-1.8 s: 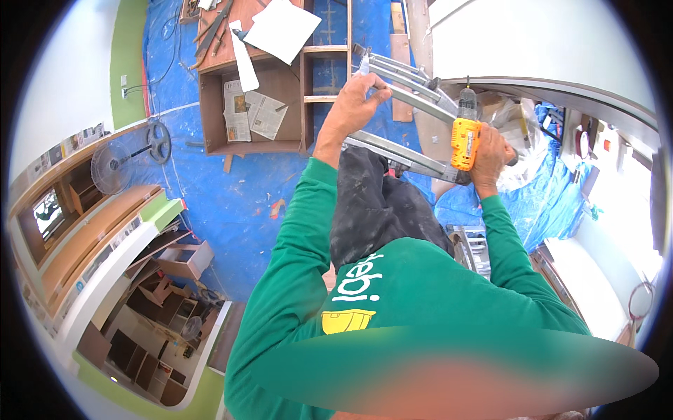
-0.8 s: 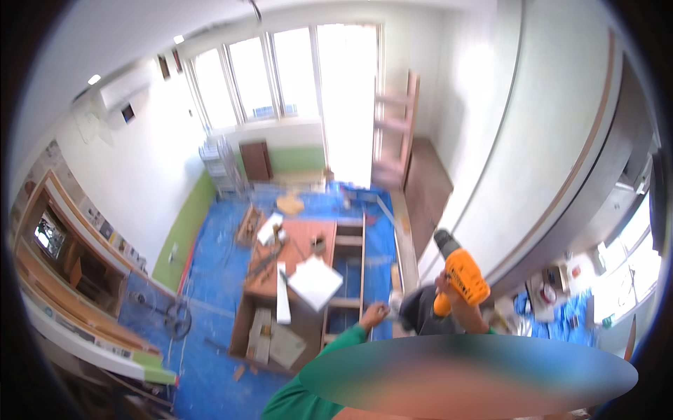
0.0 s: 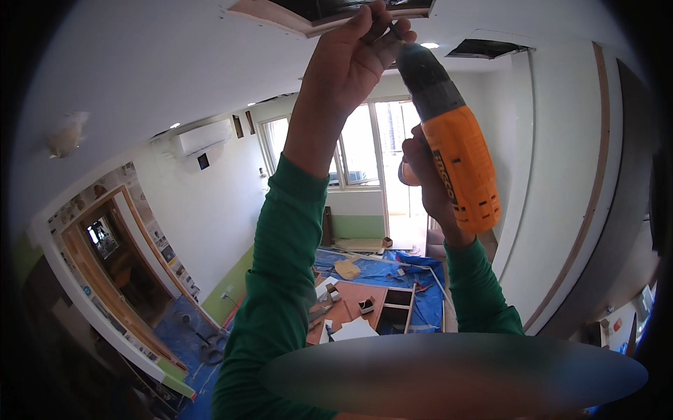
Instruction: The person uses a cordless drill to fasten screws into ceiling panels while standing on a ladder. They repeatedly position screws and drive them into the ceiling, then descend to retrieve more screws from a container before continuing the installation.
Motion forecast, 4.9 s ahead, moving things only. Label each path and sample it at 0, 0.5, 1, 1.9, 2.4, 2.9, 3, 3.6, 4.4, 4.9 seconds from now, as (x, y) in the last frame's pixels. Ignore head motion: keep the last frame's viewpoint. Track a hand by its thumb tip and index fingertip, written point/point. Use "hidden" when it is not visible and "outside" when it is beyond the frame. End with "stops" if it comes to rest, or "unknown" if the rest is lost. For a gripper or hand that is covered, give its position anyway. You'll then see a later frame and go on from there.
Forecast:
orange cordless drill: (454, 152) (438, 139) (412, 94) (391, 66) (386, 70) (384, 68) (386, 69) (389, 66) (433, 55) (462, 39)
left hand: (360, 8)/(381, 10) (356, 4)/(374, 5) outside outside outside outside outside outside outside outside
right hand: (414, 158)/(416, 143) (387, 145)/(395, 127) (376, 90)/(392, 83) (351, 74)/(365, 60) (350, 71)/(366, 57) (348, 67)/(360, 63) (348, 68)/(359, 61) (348, 67)/(358, 59) (384, 60)/(390, 49) (415, 52)/(424, 43)

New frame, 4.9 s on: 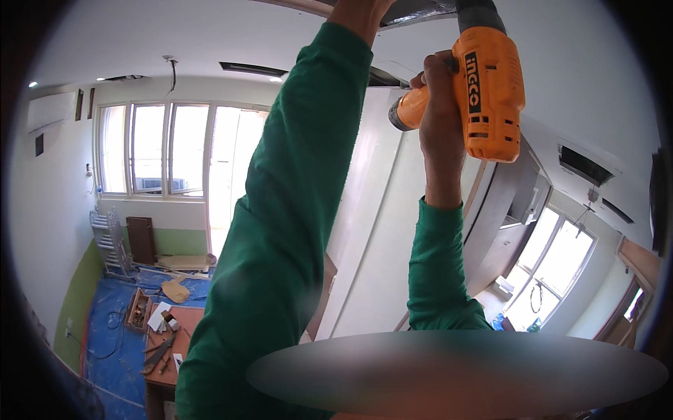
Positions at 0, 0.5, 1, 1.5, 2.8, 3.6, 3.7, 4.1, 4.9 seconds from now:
orange cordless drill: (484, 86) (489, 86) (490, 81) (486, 74) (460, 62) (485, 227) (487, 235) (472, 264) (400, 288)
right hand: (422, 68)/(434, 65) (429, 70)/(436, 73) (432, 72)/(441, 63) (432, 59)/(440, 58) (433, 63)/(460, 57) (461, 212)/(480, 205) (465, 221)/(481, 218) (458, 257)/(462, 252) (394, 286)/(395, 281)

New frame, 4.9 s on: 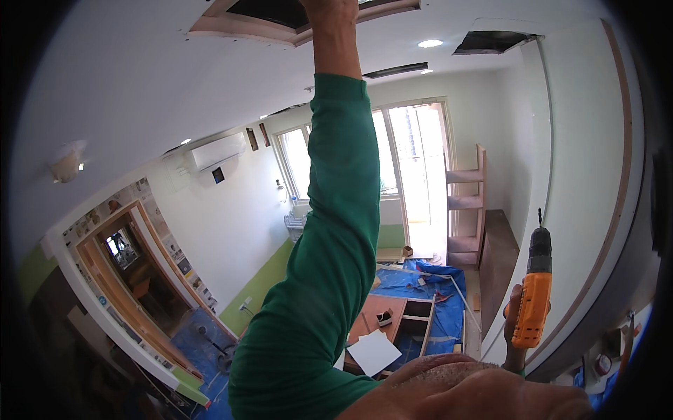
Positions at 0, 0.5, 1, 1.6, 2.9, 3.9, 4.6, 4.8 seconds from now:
orange cordless drill: (534, 296) (537, 305) (518, 310) (521, 319) (475, 342) (446, 346) stops
left hand: outside outside outside outside (272, 16)/(281, 7) (370, 314)/(388, 299) outside outside
right hand: (526, 292)/(532, 287) (522, 301)/(538, 295) (503, 312)/(515, 308) (504, 319)/(515, 313) (458, 348)/(461, 342) (435, 347)/(435, 349) (431, 347)/(432, 350) (428, 349)/(429, 351)

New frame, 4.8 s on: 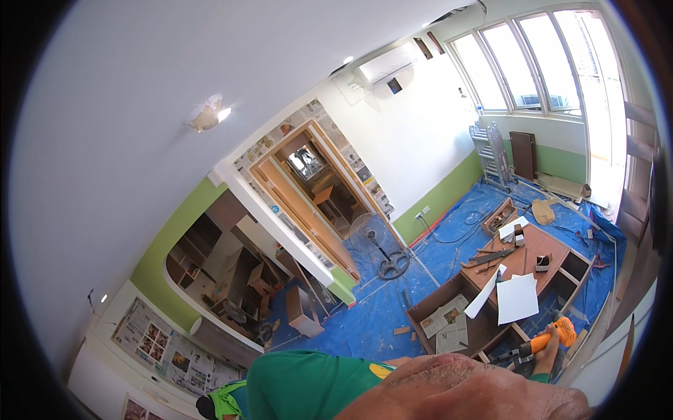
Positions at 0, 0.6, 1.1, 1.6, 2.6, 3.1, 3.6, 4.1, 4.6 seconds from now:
orange cordless drill: (560, 333) (581, 334) (553, 354) (561, 356) (556, 393) (542, 395) (530, 403) (535, 398) (544, 390)
left hand: (423, 360)/(423, 361) (457, 354)/(457, 353) (476, 348)/(476, 348) (492, 347)/(492, 348) (516, 365)/(514, 351) (512, 365)/(515, 351) (510, 364)/(515, 351) (510, 359)/(517, 346) (518, 363)/(523, 349)
right hand: (550, 325)/(550, 328) (570, 337)/(570, 334) (546, 364)/(555, 364) (550, 367)/(563, 365) (553, 395)/(564, 389) (545, 397)/(551, 391) (536, 402)/(543, 397) (535, 400)/(545, 393) (538, 396)/(550, 385)

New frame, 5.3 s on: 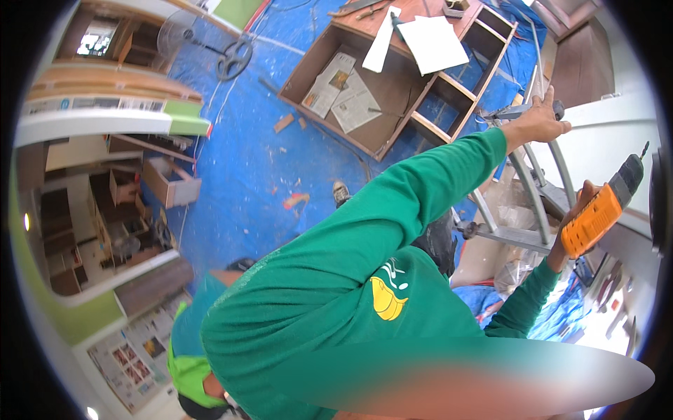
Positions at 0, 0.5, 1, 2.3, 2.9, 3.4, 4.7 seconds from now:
orange cordless drill: (599, 213) (384, 157) (377, 153) (289, 103) (291, 121) (313, 49) (335, 27)
left hand: (568, 130)/(545, 94) (276, 154)/(275, 147) (88, 185)/(70, 173) (119, 117)/(118, 111) (204, 106)/(208, 106) (227, 60)/(230, 62) (243, 12)/(246, 15)
right hand: (584, 181)/(591, 186) (381, 164)/(387, 159) (370, 165)/(377, 159) (278, 112)/(286, 112) (286, 129)/(296, 132) (303, 57)/(311, 61) (329, 33)/(338, 35)

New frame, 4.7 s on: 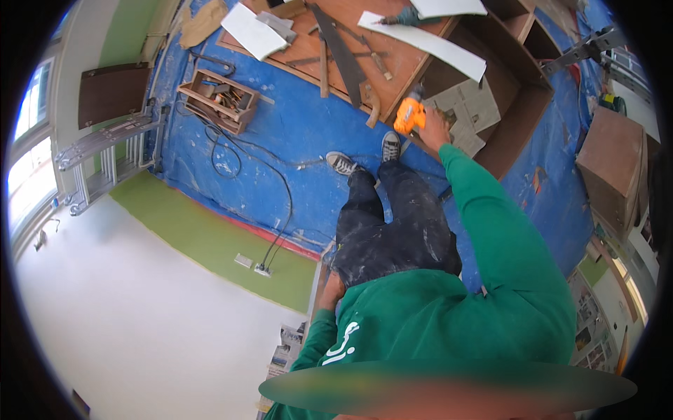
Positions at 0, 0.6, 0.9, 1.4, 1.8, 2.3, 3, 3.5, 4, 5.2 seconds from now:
orange cordless drill: (411, 114) (393, 74) (395, 73) stops
ID badge with yellow-green lanyard: hidden hidden (330, 300) (298, 250) (357, 222) (455, 271) (458, 308) (455, 317) (461, 311) (475, 303)
left hand: (344, 277)/(346, 270) (339, 292)/(339, 293) (323, 295)/(324, 291) (289, 255)/(290, 250) (293, 232)/(297, 227) (354, 233)/(364, 226) (379, 227)/(383, 218) (385, 228)/(389, 219) (386, 233)/(389, 224) (428, 216)/(431, 209)
right hand: (423, 124)/(427, 111) (409, 76)/(402, 58) (417, 87)/(421, 69) (367, 218)/(368, 182) (353, 219)/(352, 206) (459, 269)/(461, 264) (463, 308)/(462, 305) (459, 317)/(459, 315) (466, 311)/(464, 308) (483, 304)/(482, 301)

